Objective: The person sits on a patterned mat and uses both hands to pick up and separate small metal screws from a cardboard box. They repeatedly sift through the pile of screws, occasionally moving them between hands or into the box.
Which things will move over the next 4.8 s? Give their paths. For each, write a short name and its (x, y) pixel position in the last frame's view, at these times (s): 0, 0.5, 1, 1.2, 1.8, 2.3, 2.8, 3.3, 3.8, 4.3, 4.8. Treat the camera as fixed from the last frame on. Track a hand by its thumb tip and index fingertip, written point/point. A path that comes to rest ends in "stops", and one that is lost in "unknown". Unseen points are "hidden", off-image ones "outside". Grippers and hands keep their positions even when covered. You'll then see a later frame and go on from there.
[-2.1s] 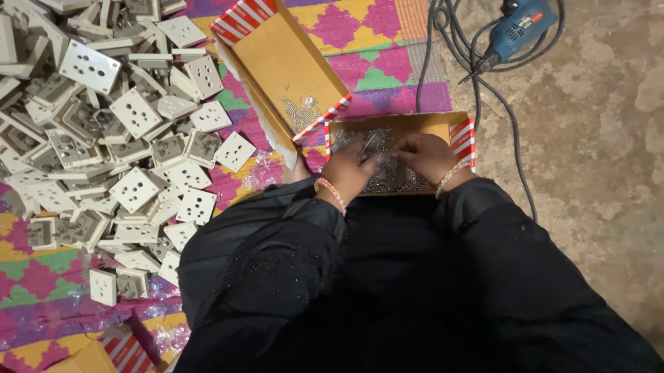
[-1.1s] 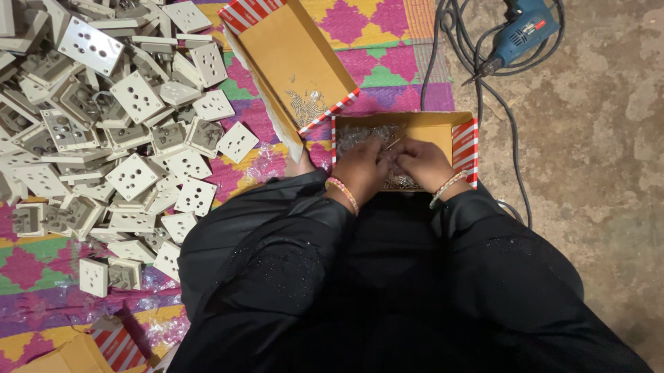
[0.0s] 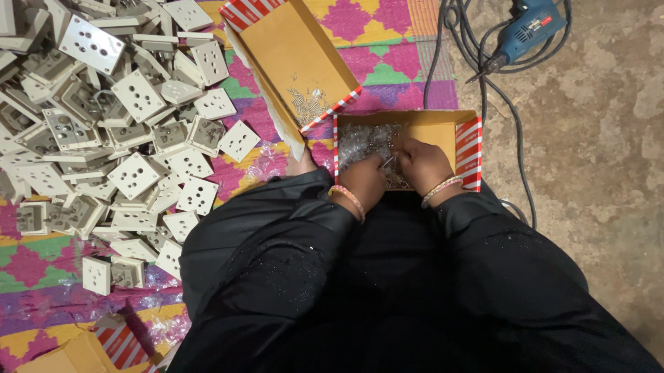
thin metal pick tool: (387, 162) (391, 142) (386, 138) (385, 140) (378, 141) (384, 134) (388, 135) (386, 132) (328, 151) (362, 142) (381, 129)
left hand: (378, 167)/(381, 165) (383, 153)/(376, 153) (386, 152)/(378, 148) (386, 153)/(382, 150) (377, 144)/(372, 144) (374, 148)/(370, 146) (388, 154)/(379, 145) (380, 146)/(373, 142) (330, 165)/(325, 159) (355, 157)/(350, 155) (383, 151)/(377, 151)

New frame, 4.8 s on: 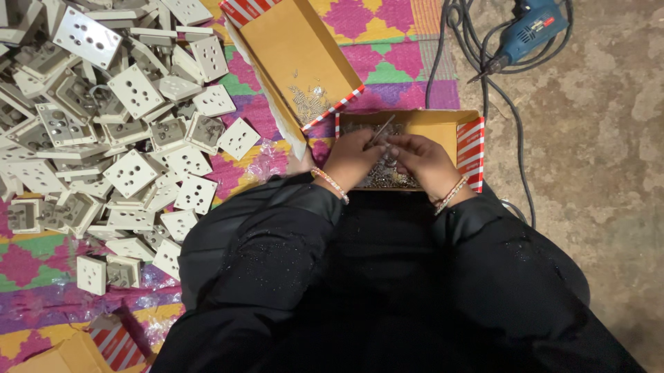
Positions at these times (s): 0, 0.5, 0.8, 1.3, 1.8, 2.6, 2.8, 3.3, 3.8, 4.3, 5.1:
thin metal pick tool: (383, 126) (390, 133) (395, 142) hidden hidden (390, 131) (384, 128) (389, 134) (383, 126) (338, 154) (363, 156)
small clear plastic screw packet: (387, 147) (393, 142) (400, 144) (391, 155) (386, 147) (389, 144) (387, 149) (394, 142) (386, 139) hidden hidden
left hand: (384, 149)/(378, 149) (384, 150)/(379, 135) (386, 153)/(389, 137) (379, 162)/(377, 158) (371, 141)/(367, 132) (382, 146)/(374, 142) (373, 139)/(371, 135) (381, 143)/(374, 141) (372, 131)/(366, 133) (334, 164)/(325, 158) (357, 169)/(343, 163)
right hand: (393, 150)/(387, 141) (408, 141)/(401, 137) (414, 135)/(406, 136) (392, 155)/(388, 149) (390, 150)/(391, 154) (393, 150)/(395, 159) (389, 157)/(401, 164) (408, 147)/(410, 142) (404, 147)/(403, 138) (390, 159)/(387, 145) (388, 168)/(395, 157)

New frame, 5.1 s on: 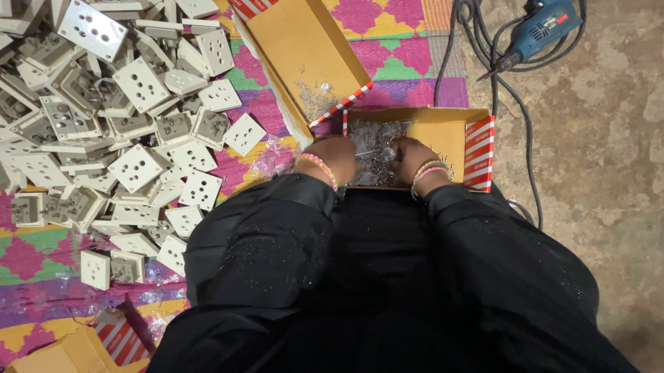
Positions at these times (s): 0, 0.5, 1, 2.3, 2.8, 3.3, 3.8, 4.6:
thin metal pick tool: (365, 153) (383, 135) (383, 116) (400, 128) (360, 106) (389, 126) stops
small clear plastic screw packet: (390, 154) (385, 146) (389, 134) (393, 132) (392, 147) (391, 139) stops
left hand: (359, 166)/(345, 160) (376, 154)/(371, 144) (383, 140)/(378, 137) (383, 141)/(378, 138) (361, 127)/(352, 126) (383, 146)/(382, 139) (379, 134)/(373, 132) (382, 140)/(373, 135)
right hand: (390, 165)/(397, 154) (394, 158)/(396, 152) (392, 138)/(385, 135) (397, 135)/(398, 116) (387, 146)/(392, 145) (388, 156)/(390, 149) (390, 144)/(390, 149) (403, 141)/(406, 137)

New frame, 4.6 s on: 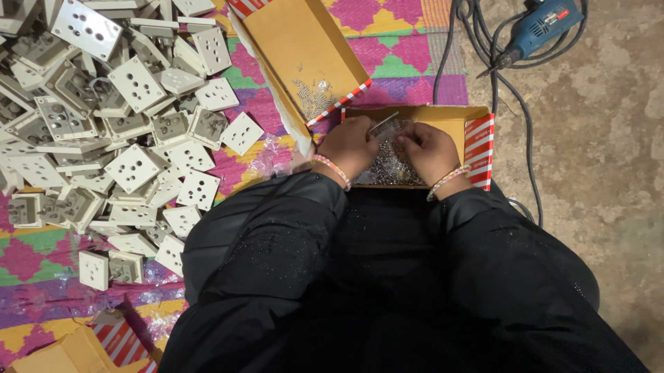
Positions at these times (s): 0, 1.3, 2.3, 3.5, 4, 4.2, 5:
thin metal pick tool: (383, 122) (359, 139) (389, 139) (397, 147) (393, 146) (392, 146) (386, 145)
small clear plastic screw packet: hidden (398, 134) (393, 153) (401, 150) (388, 157) (384, 164) (387, 155)
left hand: (379, 139)/(370, 135) (350, 150)/(341, 146) (395, 154)/(384, 151) (382, 158)/(383, 155) (384, 164)/(381, 166) (383, 160)/(380, 160) (382, 158)/(375, 152)
right hand: (400, 140)/(403, 136) (394, 137)/(399, 131) (399, 156)/(394, 142) (412, 140)/(405, 142) (395, 151)/(393, 150) (384, 154)/(385, 150) (384, 163)/(392, 165)

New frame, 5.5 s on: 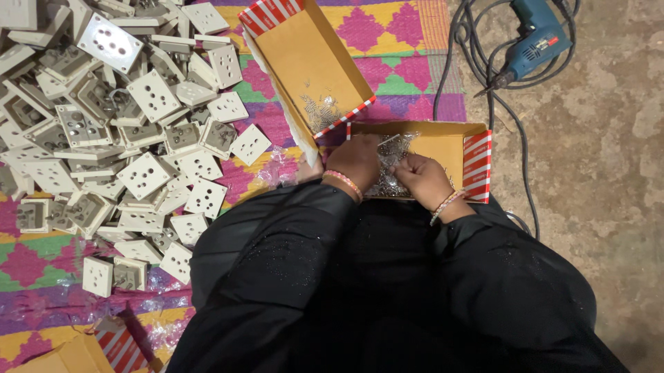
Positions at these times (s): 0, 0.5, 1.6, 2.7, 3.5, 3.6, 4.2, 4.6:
thin metal pick tool: (389, 140) (393, 141) (319, 140) hidden (401, 123) (403, 128) (403, 144) (396, 154)
small clear plastic screw packet: hidden hidden hidden (403, 152) (405, 138) (407, 138) (404, 151) (401, 155)
left hand: (374, 153)/(374, 148) (378, 152)/(376, 145) (314, 160)/(307, 144) (402, 151)/(406, 137) (398, 137)/(391, 124) (397, 140)/(396, 125) (388, 152)/(390, 149) (389, 162)/(390, 159)
right hand: (392, 170)/(402, 180) (406, 157)/(408, 152) (416, 138)/(415, 130) (406, 159)/(408, 156) (414, 129)/(408, 129) (421, 126)/(414, 129) (414, 135)/(410, 136) (407, 142)/(406, 139)

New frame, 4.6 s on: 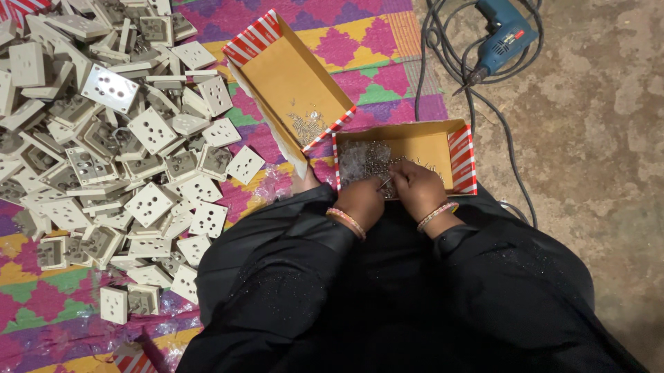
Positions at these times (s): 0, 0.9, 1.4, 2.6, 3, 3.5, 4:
thin metal pick tool: (385, 183) (395, 175) hidden (373, 151) (370, 157) (380, 163) (299, 180)
small clear plastic screw packet: (389, 184) (399, 183) hidden (385, 175) (384, 173) (384, 171) hidden
left hand: (379, 192)/(381, 189) (379, 190)/(386, 183) (379, 188)/(378, 190) (365, 165)/(363, 164) (366, 171)/(364, 169) (383, 181)/(377, 174) (303, 181)/(296, 178)
right hand: (392, 172)/(392, 169) (404, 164)/(399, 167) (381, 187)/(384, 184) (387, 183)/(395, 188) (396, 180)/(395, 175) (394, 181)/(392, 176) (409, 169)/(411, 162)

